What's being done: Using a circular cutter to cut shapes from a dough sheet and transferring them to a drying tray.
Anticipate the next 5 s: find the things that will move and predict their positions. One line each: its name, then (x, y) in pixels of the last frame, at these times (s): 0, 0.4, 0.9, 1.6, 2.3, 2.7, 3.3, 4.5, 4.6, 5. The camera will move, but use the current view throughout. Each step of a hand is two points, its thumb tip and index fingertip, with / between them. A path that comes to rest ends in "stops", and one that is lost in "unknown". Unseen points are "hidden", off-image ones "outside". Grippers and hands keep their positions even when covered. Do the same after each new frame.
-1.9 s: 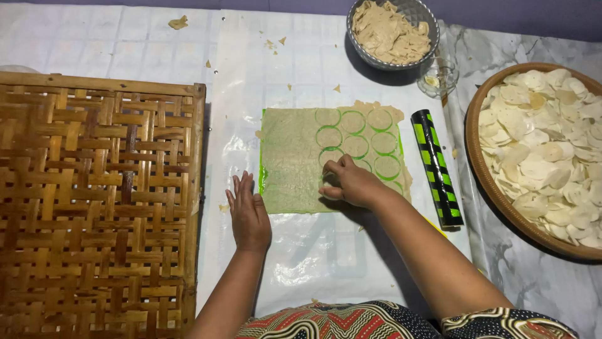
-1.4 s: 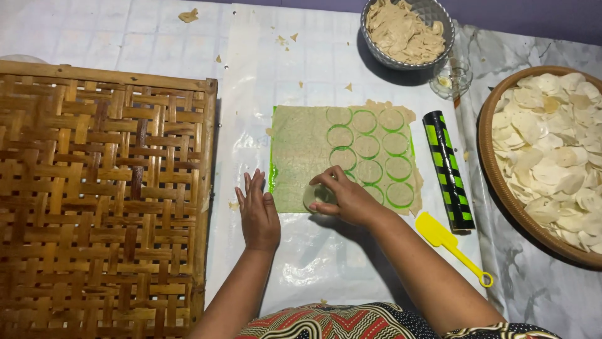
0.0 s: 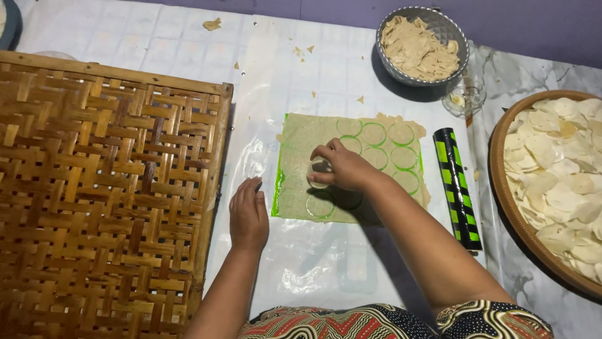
clear circular cutter: (319, 173) (319, 174) (322, 154) (320, 151) (323, 125) (318, 128) (310, 124) (297, 139) (296, 149) (296, 160)
right hand: (311, 177)/(314, 160) (308, 179)/(314, 165) (313, 151)/(318, 137) (308, 150)/(316, 140) (314, 121)/(321, 110) (308, 126)/(315, 115) (300, 121)/(308, 107) (288, 139)/(291, 123) (287, 152)/(290, 134) (287, 168)/(286, 151)

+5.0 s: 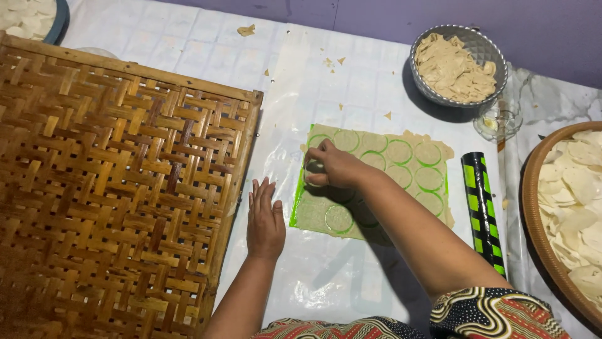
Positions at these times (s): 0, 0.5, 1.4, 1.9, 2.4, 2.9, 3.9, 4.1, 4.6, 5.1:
clear circular cutter: (316, 171) (315, 172) (316, 200) (309, 205) (322, 162) (364, 104) (373, 108) stops
ragged strip of scrap dough: (448, 153) (448, 153) (448, 153) (448, 153) (448, 153) (448, 153) (449, 154) (454, 156) (453, 179) (455, 197)
right hand: (308, 180)/(308, 163) (307, 180)/(309, 164) (308, 209)/(310, 191) (307, 215)/(302, 196) (313, 159)/(316, 140) (362, 104)/(375, 76) (442, 154)/(447, 148) (452, 157)/(454, 160) (447, 177)/(448, 175) (449, 194)/(451, 188)

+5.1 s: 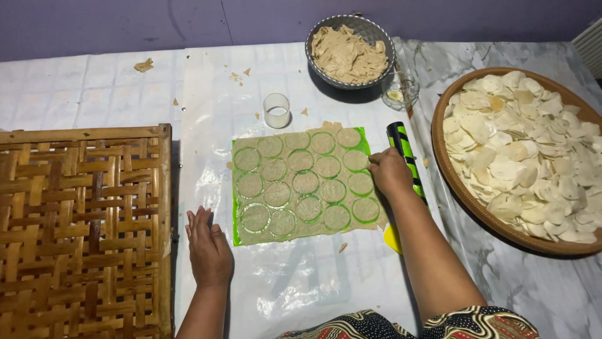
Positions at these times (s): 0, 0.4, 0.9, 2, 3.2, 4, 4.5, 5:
yellow spatula: (392, 239) (392, 239) (392, 239) (392, 239) (392, 239) (405, 236) (411, 234) (403, 229)
ragged strip of scrap dough: (373, 169) (380, 181) (382, 192) (379, 199) (343, 224) (340, 244) stops
left hand: (215, 228)/(208, 212) (214, 225)/(209, 211) (215, 226)/(210, 211) (215, 227)/(211, 211) (217, 220)/(215, 206) (200, 224)/(204, 208) (273, 248)/(274, 224) (317, 226)/(330, 223)
right hand: (372, 168)/(373, 162) (383, 179)/(380, 165) (393, 187)/(390, 175) (379, 193)/(381, 194) (342, 250)/(340, 231) (403, 251)/(398, 230) (412, 248)/(401, 230) (403, 246)/(391, 223)

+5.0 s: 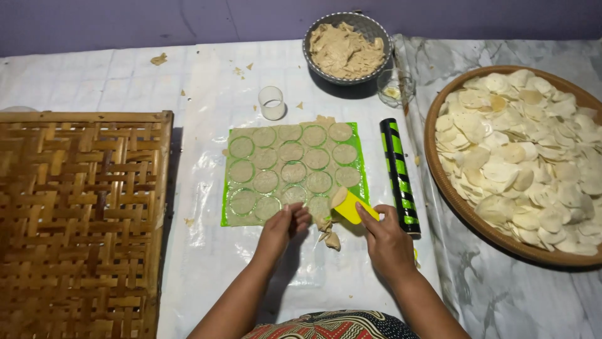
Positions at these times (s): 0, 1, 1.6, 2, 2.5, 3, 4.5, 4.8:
yellow spatula: (358, 210) (200, 207) (218, 194) (213, 190) (296, 180) (305, 174) (187, 187) (205, 183)
round dough disc: (339, 197) (131, 141) (155, 123) (142, 120) (137, 122) stops
round dough disc: (348, 177) (348, 177) (348, 177) (348, 177) (348, 177) (348, 177) (118, 124) (111, 121)
left hand: (286, 206)/(302, 206) (113, 146)/(116, 140) (125, 125)/(134, 117) (103, 107)/(115, 123) (154, 148)/(146, 125) (217, 189)/(216, 168) (95, 120)/(97, 117) (89, 118)/(91, 115)
right hand: (369, 230)/(357, 207) (288, 228)/(279, 209) (299, 227)/(292, 208) (295, 226)/(288, 207) (342, 210)/(341, 197) (345, 203)/(343, 186) (281, 217)/(270, 197) (288, 215)/(281, 198)

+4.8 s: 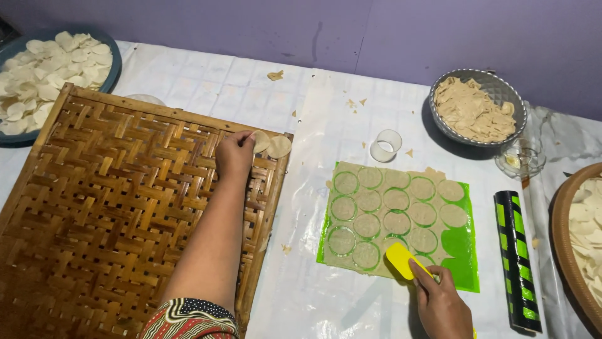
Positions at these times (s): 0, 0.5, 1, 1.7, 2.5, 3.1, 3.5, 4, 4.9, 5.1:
yellow spatula: (406, 264) (444, 260) (471, 249) (454, 239) (391, 254) (396, 258) (429, 251) (474, 222) (423, 228) (401, 239)
round dough disc: (453, 216) (453, 216) (453, 216) (433, 220) (274, 191) (259, 163) stops
round dough disc: (451, 190) (451, 190) (451, 190) (451, 190) (451, 190) (451, 190) (451, 190) (451, 190) (390, 215) (366, 226)
left hand: (251, 140)/(250, 137) (250, 146)/(232, 125) (330, 213)/(323, 188) (361, 223)/(370, 224) (279, 194)/(280, 189) (251, 159)/(253, 154) (249, 155)/(240, 137) (319, 202)/(317, 183) (354, 202)/(371, 216) (353, 214)/(360, 219)
right hand: (420, 287)/(413, 265) (451, 284)/(448, 265) (481, 272)/(473, 252) (462, 264)/(455, 238) (403, 278)/(394, 255) (409, 284)/(399, 261) (435, 275)/(431, 254) (480, 240)/(475, 223) (439, 251)/(424, 227) (424, 265)/(399, 237)

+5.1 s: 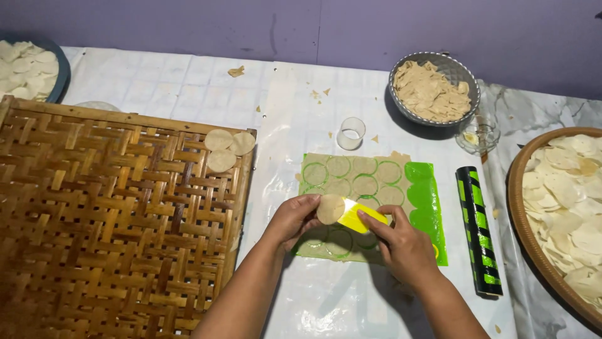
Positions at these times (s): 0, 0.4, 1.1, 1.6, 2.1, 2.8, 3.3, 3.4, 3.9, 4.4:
yellow spatula: (362, 218) (348, 221) (364, 226) (441, 228) (441, 227) (427, 269) (426, 251) (425, 243) (424, 214) (421, 183)
round dough disc: (330, 209) (272, 192) (193, 150) (191, 154) (204, 153) stops
small piece of scrap dough: hidden hidden hidden hidden hidden (405, 245) (409, 235) (410, 227) (412, 203) (409, 172)
left hand: (316, 198)/(323, 203) (264, 193)/(266, 187) (184, 149)/(184, 145) (196, 161)/(180, 143) (295, 233)/(297, 218) (295, 238)/(297, 225) stops
right hand: (386, 240)/(360, 216) (360, 240)/(351, 221) (379, 249)/(368, 228) (445, 249)/(445, 234) (450, 246)/(440, 230) (436, 283)/(435, 267) (434, 266)/(436, 251) (430, 258)/(434, 244) (430, 225)/(431, 215) (423, 193)/(426, 183)

